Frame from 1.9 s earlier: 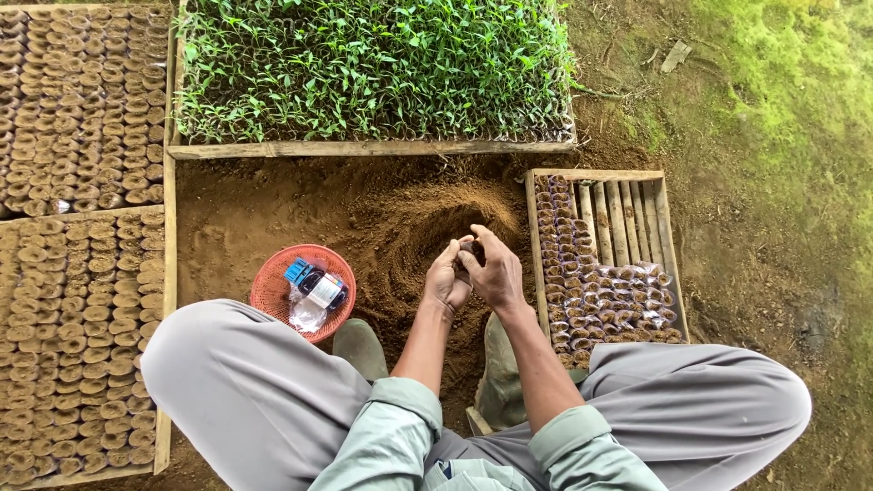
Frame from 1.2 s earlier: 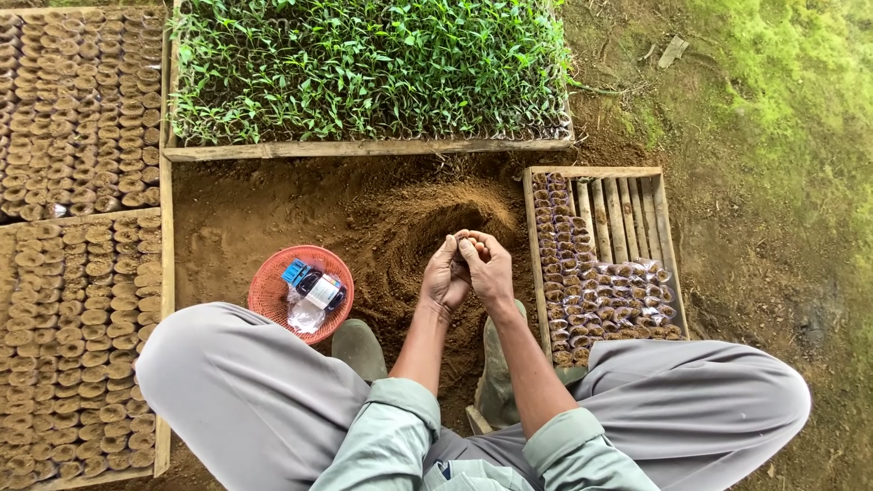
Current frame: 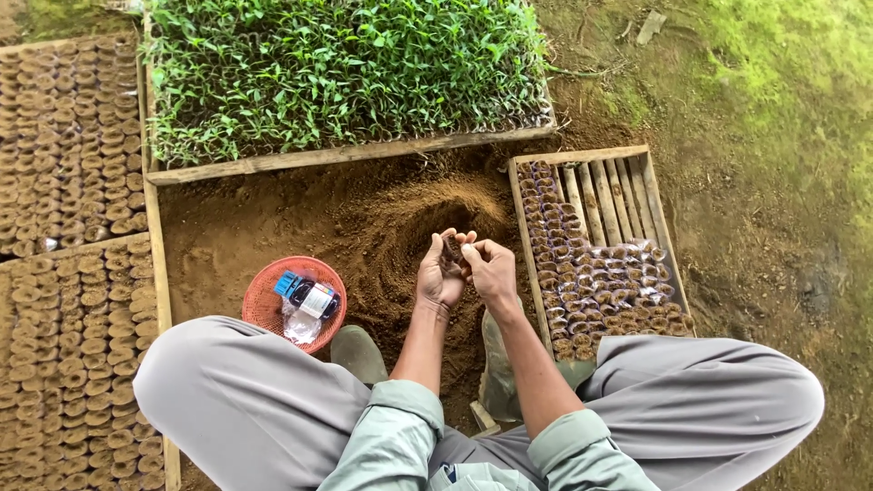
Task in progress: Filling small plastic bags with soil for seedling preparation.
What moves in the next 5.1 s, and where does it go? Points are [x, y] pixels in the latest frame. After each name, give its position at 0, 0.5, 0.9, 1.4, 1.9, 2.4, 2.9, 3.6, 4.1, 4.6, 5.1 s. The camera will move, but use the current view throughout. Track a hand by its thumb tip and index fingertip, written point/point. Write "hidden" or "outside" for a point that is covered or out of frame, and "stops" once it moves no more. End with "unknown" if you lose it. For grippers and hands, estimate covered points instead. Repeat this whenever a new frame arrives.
small soil-filled plastic bag: [453, 252] [470, 252] [473, 268] [479, 268] [566, 200] [539, 209] [524, 215] [535, 202] [545, 200] stops
left hand: [434, 232]/[450, 229] [455, 245]/[467, 246] [466, 254]/[468, 263] [472, 258]/[469, 256] [517, 234]/[509, 226] [528, 208]/[535, 192] [518, 217]/[529, 202] [521, 212]/[526, 204] [514, 220]/[518, 209] [419, 267]/[427, 268] [381, 294]/[376, 295]
right hand: [466, 245]/[464, 251] [470, 256]/[472, 246] [478, 250]/[480, 265] [485, 261]/[486, 258] [571, 194]/[576, 198] [543, 201]/[544, 203] [528, 209]/[528, 213] [534, 200]/[530, 199] [536, 200]/[531, 200] [441, 223]/[436, 223] [392, 267]/[384, 263]

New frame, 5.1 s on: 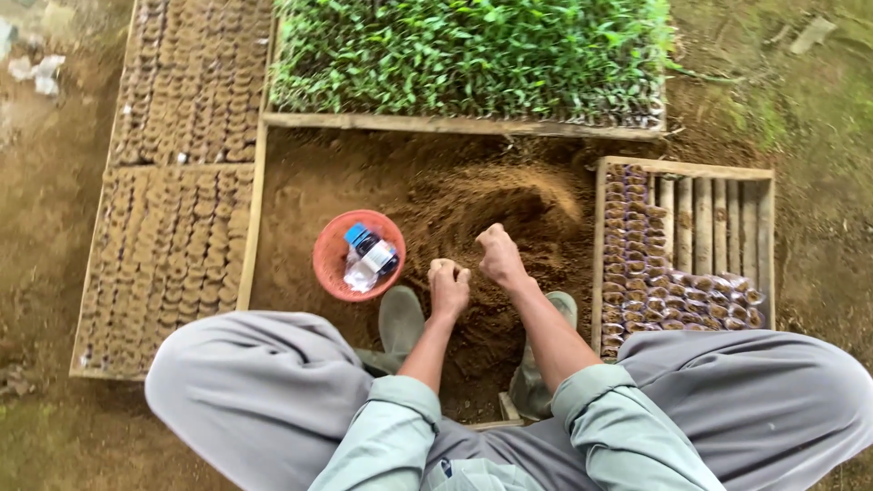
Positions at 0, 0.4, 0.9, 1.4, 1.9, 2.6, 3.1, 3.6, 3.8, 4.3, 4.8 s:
small clear plastic bag: hidden hidden hidden [373, 243] [404, 212] [495, 261] [500, 264] [502, 266] [504, 268] [509, 273] [506, 279]
left hand: [468, 277]/[463, 277] [448, 252]/[459, 264] [432, 254]/[438, 253] [425, 254]/[431, 254] [444, 257]/[449, 258] [485, 262]/[485, 263] [488, 263]/[489, 264] [490, 265]/[491, 267] [494, 268]/[493, 270] [515, 280]/[513, 281] [501, 279]/[501, 281]
right hand: [483, 254]/[477, 249] [445, 234]/[454, 239] [378, 252]/[371, 254] [380, 254]/[382, 261] [411, 217]/[410, 223] [517, 262]/[515, 262] [507, 280]/[506, 280] [519, 280]/[515, 277] [515, 279]/[513, 277] [515, 282]/[514, 283] [511, 283]/[510, 284]

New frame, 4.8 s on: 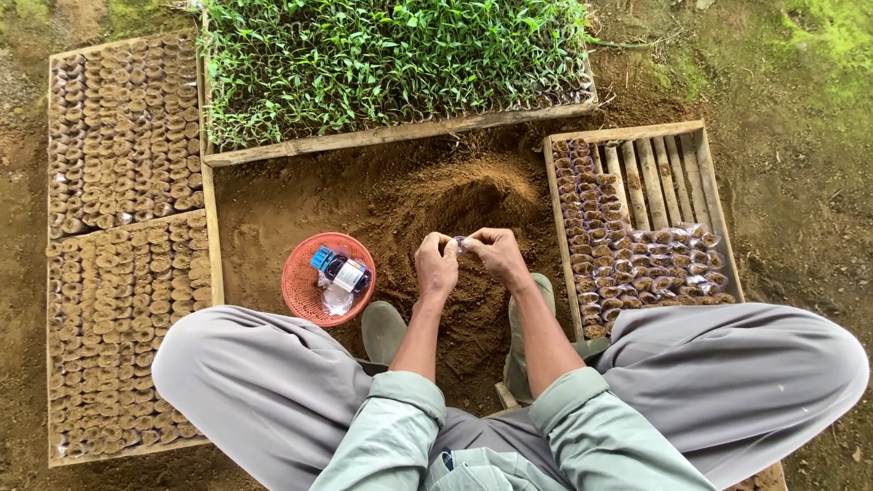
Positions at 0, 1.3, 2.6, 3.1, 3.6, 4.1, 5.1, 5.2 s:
small clear plastic bag: [458, 244] [458, 244] [458, 241] [454, 244] [431, 240] [432, 237] [445, 234] [446, 234]
left hand: [453, 245]/[454, 248] [451, 237]/[451, 238] [457, 245]/[457, 245] [446, 247]/[448, 250] [429, 245]/[432, 244] [433, 242]/[436, 243] [446, 243]/[449, 242] [445, 243]/[448, 243]
right hand: [463, 246]/[462, 247] [466, 258]/[468, 253] [465, 244]/[462, 247] [462, 246]/[461, 251] [444, 221]/[433, 203] [462, 242]/[462, 237] stops

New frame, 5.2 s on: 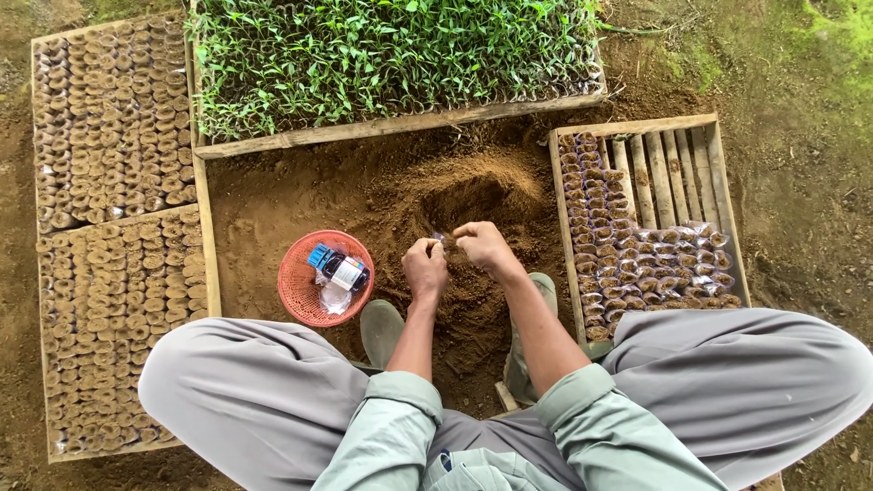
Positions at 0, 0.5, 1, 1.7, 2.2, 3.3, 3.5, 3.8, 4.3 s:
left hand: [439, 247]/[442, 246] [441, 248]/[445, 245] [441, 249]/[447, 251] [430, 241]/[429, 233] [428, 237]/[430, 232] [412, 233]/[420, 230] [407, 231]/[416, 227] [410, 227]/[419, 222] [416, 226]/[424, 221]
right hand: [460, 245]/[454, 237] [457, 245]/[457, 246] [456, 245]/[453, 247] [446, 259]/[442, 249] [444, 249]/[442, 240] [448, 212]/[451, 186] [442, 236]/[434, 216] [456, 264]/[454, 258] [462, 224]/[455, 219]

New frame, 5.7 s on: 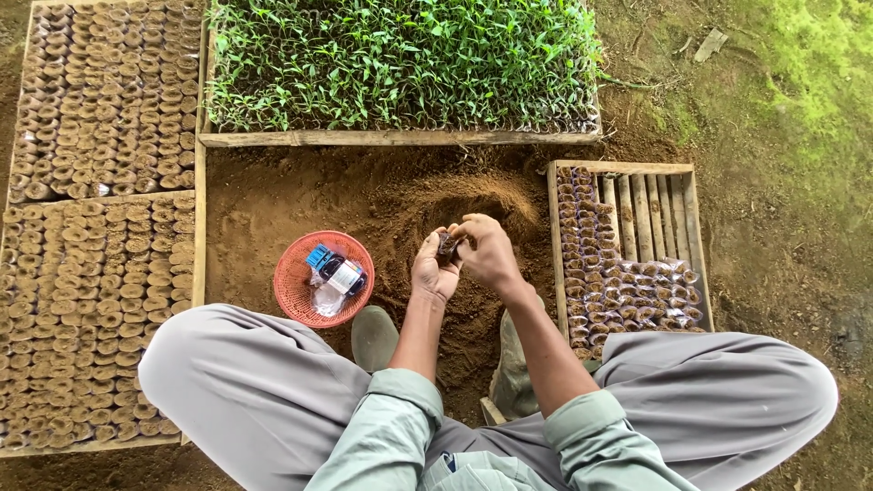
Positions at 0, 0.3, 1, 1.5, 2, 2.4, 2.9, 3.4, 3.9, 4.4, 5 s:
left hand: [432, 232]/[439, 229] [435, 233]/[443, 231] [448, 235]/[454, 233] [449, 234]/[455, 228] [432, 232]/[440, 226] [428, 229]/[438, 225] [434, 227]/[442, 225] [440, 228]/[447, 228] [442, 229]/[450, 230] [440, 229]/[454, 228] [439, 224]/[457, 222]
right hand: [462, 248]/[452, 236] [460, 253]/[455, 248] [468, 252]/[467, 251] [465, 258]/[466, 252] [476, 221]/[480, 200] [465, 258]/[460, 247] [482, 233]/[480, 230] [473, 236]/[467, 229] [472, 242]/[464, 232] [467, 236]/[471, 227] [465, 230]/[470, 221]

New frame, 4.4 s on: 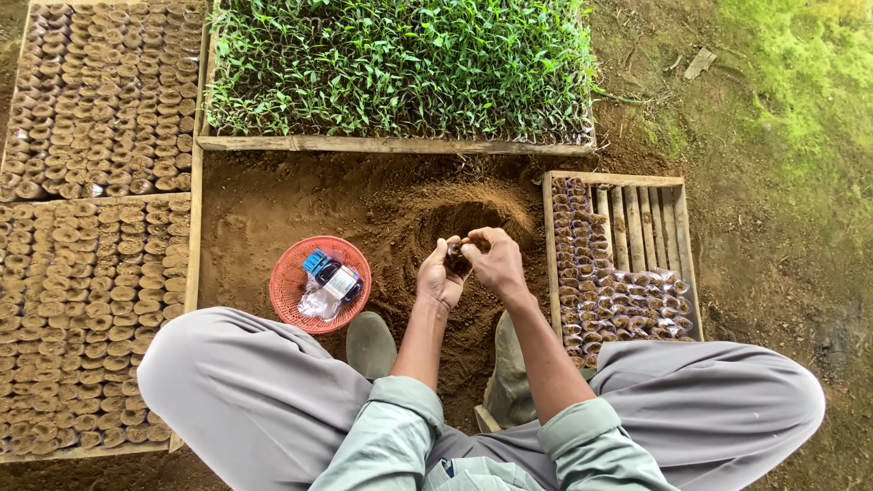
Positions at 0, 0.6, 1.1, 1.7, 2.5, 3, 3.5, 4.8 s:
left hand: [437, 239]/[451, 239] [437, 234]/[454, 233] [436, 235]/[456, 233] [438, 233]/[447, 238] [456, 236]/[466, 229] [459, 243]/[467, 235] [452, 237]/[459, 226] [449, 239]/[461, 230]

